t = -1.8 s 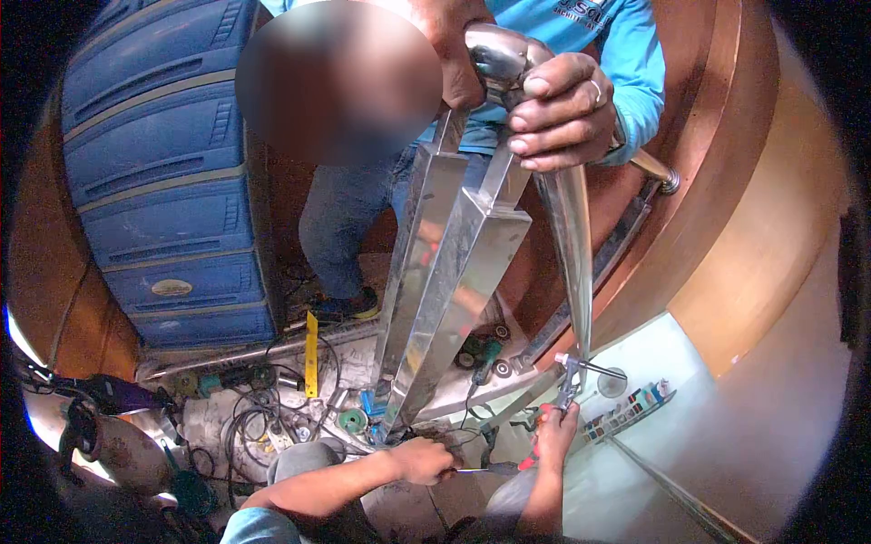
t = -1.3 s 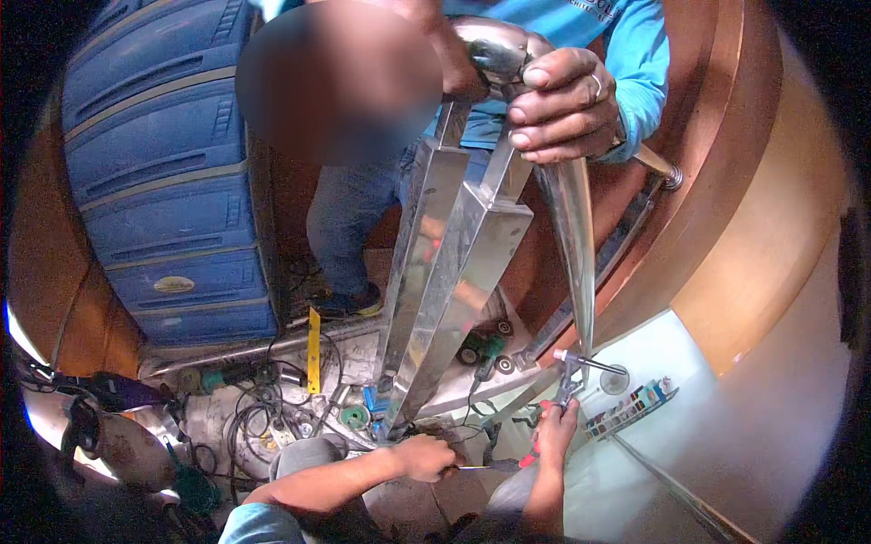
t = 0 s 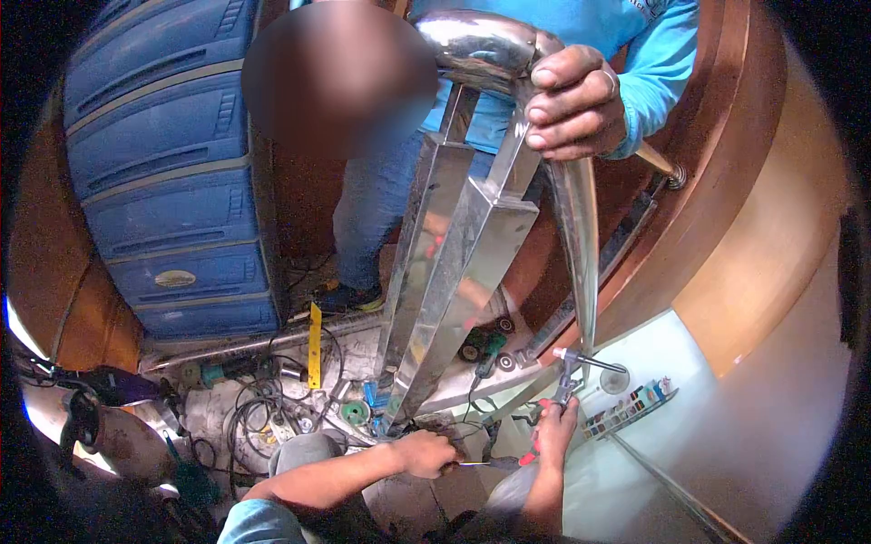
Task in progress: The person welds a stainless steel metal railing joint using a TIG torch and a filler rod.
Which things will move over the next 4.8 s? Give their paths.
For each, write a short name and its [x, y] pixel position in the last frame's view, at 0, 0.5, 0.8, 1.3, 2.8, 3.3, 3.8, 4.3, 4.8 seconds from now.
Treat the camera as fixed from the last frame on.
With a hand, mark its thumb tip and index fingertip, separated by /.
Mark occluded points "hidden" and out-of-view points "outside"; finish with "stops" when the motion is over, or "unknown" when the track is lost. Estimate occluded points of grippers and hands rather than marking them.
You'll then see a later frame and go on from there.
TIG torch with red handle: [563, 388] [563, 387] [563, 386] [563, 387] [563, 391] [553, 391] [542, 390] [533, 386] [521, 390]
thin metal filler rod: [470, 464] [471, 462] [471, 464] [471, 465] [471, 464] [462, 464] [463, 473] [457, 467] [452, 459]
left hand: [442, 472]/[443, 463] [441, 471]/[443, 462] [439, 469]/[441, 461] [441, 474]/[443, 463] [442, 475]/[447, 463] [437, 470]/[437, 463] [437, 480]/[438, 473] [431, 473]/[434, 471] [426, 465]/[427, 463]
right hand: [555, 407]/[557, 402] [552, 406]/[555, 401] [554, 406]/[556, 401] [554, 407]/[555, 402] [556, 408]/[559, 402] [548, 402]/[548, 397] [537, 402]/[538, 397] [526, 397]/[529, 394] [518, 394]/[519, 392]

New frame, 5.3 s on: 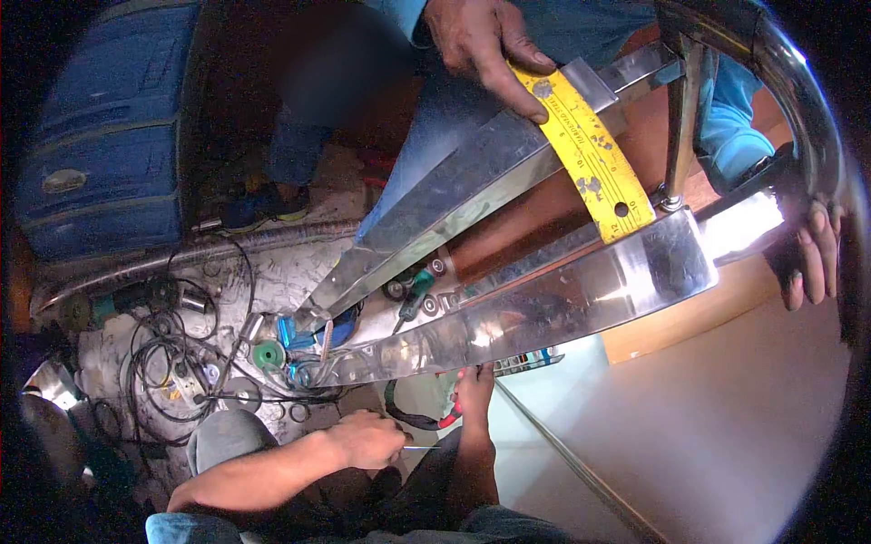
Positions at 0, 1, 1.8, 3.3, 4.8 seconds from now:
TIG torch with red handle: [459, 397] [533, 404] [813, 406] [820, 355] [823, 361]
thin metal filler rod: [415, 447] hidden [812, 396] [791, 386] [790, 390]
left hand: [386, 457]/[383, 451] [467, 490]/[472, 478] unknown
right hand: [470, 366]/[471, 362] [527, 420]/[545, 396] unknown

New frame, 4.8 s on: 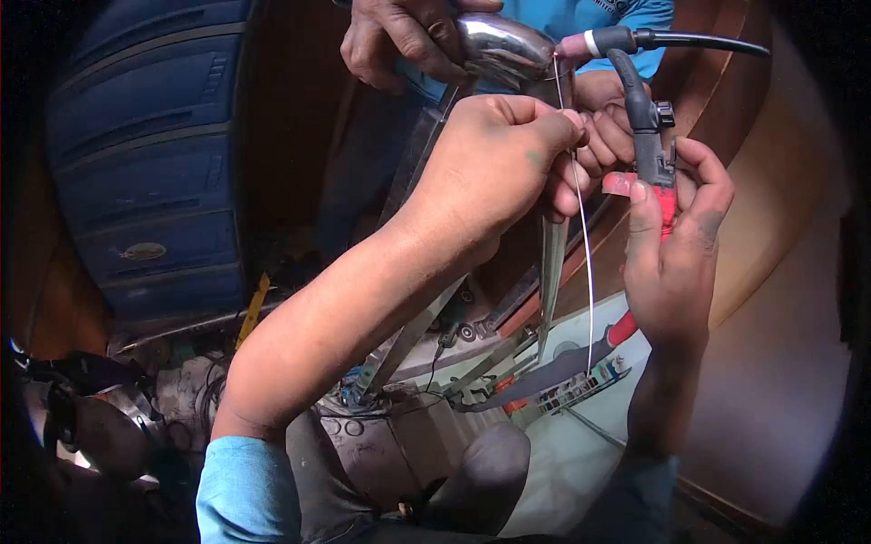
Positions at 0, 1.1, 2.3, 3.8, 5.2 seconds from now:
TIG torch with red handle: [653, 166] [655, 165] [652, 171] [679, 289] [623, 340]
thin metal filler rod: [580, 204] [582, 202] [579, 207] [545, 114] hidden
left hand: [578, 117]/[587, 145] [578, 116]/[589, 141] [578, 123]/[586, 145] [566, 119]/[546, 141] [411, 422]/[404, 416]
right hand: [645, 186]/[681, 141] [650, 186]/[686, 142] [647, 191]/[682, 149] [668, 307]/[700, 286] [621, 344]/[633, 341]

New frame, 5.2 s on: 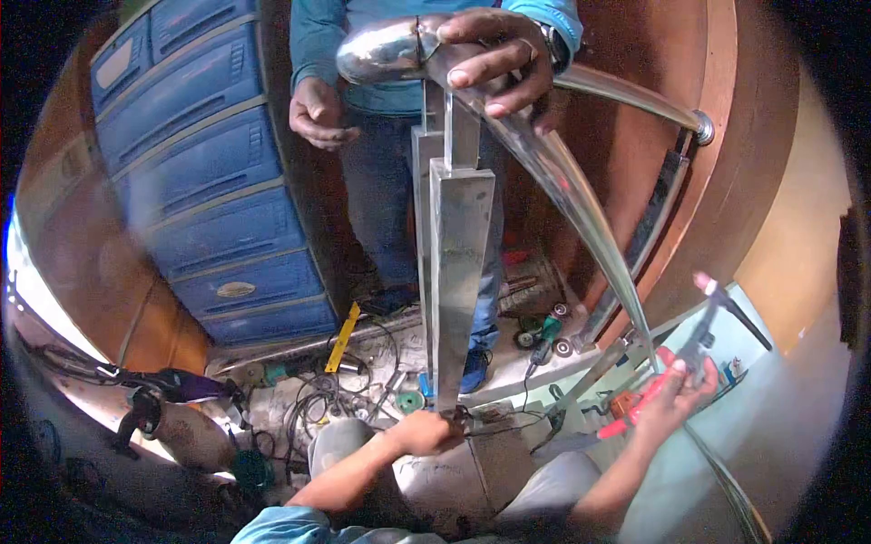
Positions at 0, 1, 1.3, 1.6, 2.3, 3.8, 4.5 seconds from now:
TIG torch with red handle: [690, 356] [677, 412] [763, 289] hidden hidden outside [580, 33]
left hand: [455, 443]/[451, 438] [530, 467]/[517, 452] [699, 384]/[663, 274] unknown
right hand: [684, 362]/[704, 357] [668, 427]/[676, 434] [770, 316]/[755, 323] unknown

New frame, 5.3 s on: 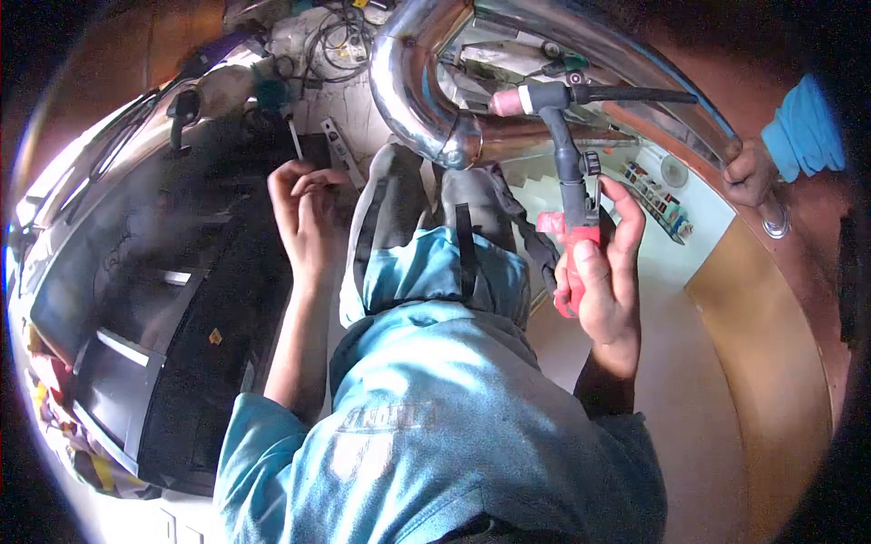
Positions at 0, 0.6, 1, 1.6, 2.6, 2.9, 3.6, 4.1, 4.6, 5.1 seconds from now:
TIG torch with red handle: [578, 211] [599, 238] [597, 219] [585, 226] [572, 241] [570, 239] [581, 213] [589, 191] [594, 185] [583, 186]
thin metal filler rod: [297, 144] [356, 160] [453, 203] [522, 257] [468, 253] [473, 253] [519, 222] hidden hidden hidden
left hand: [312, 181]/[310, 164] [343, 210]/[348, 172] [415, 256]/[431, 221] [503, 273]/[516, 252] [478, 222]/[494, 240] [481, 215]/[501, 231] [518, 230]/[531, 236] [588, 286]/[601, 268] [604, 292]/[613, 278] [591, 290]/[611, 279]
right hand: [590, 235]/[604, 184] [616, 265]/[623, 203] [614, 235]/[616, 187] [601, 247]/[603, 199] [579, 265]/[596, 214] [574, 260]/[594, 214] [598, 233]/[606, 182] [601, 211]/[610, 159] [606, 204]/[617, 152] [593, 211]/[606, 155]

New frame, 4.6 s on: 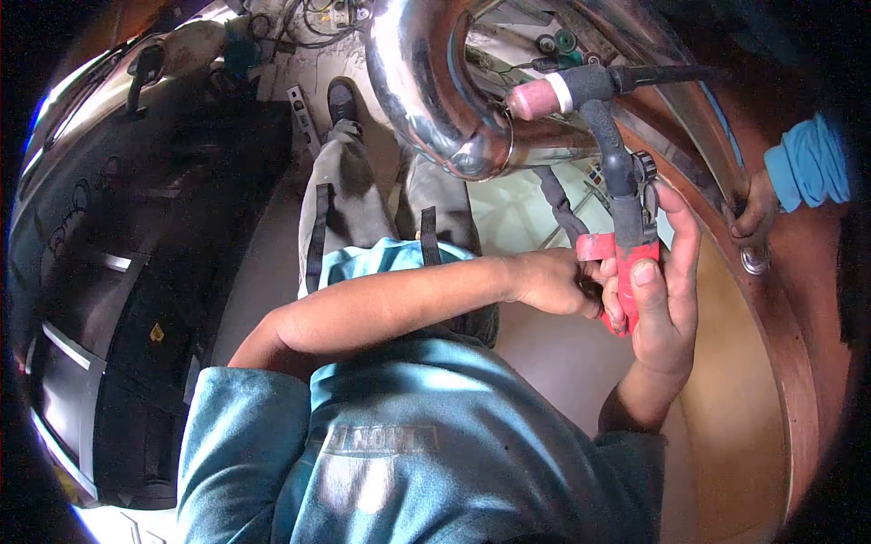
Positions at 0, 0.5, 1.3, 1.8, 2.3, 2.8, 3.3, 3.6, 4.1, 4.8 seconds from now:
left hand: [598, 322]/[606, 306] [587, 321]/[606, 309] [605, 316]/[618, 301] [606, 316]/[620, 302] [609, 315]/[624, 304] [613, 311]/[628, 297] [616, 314]/[637, 290] [611, 313]/[626, 299] [619, 316]/[637, 293] [616, 317]/[628, 308]

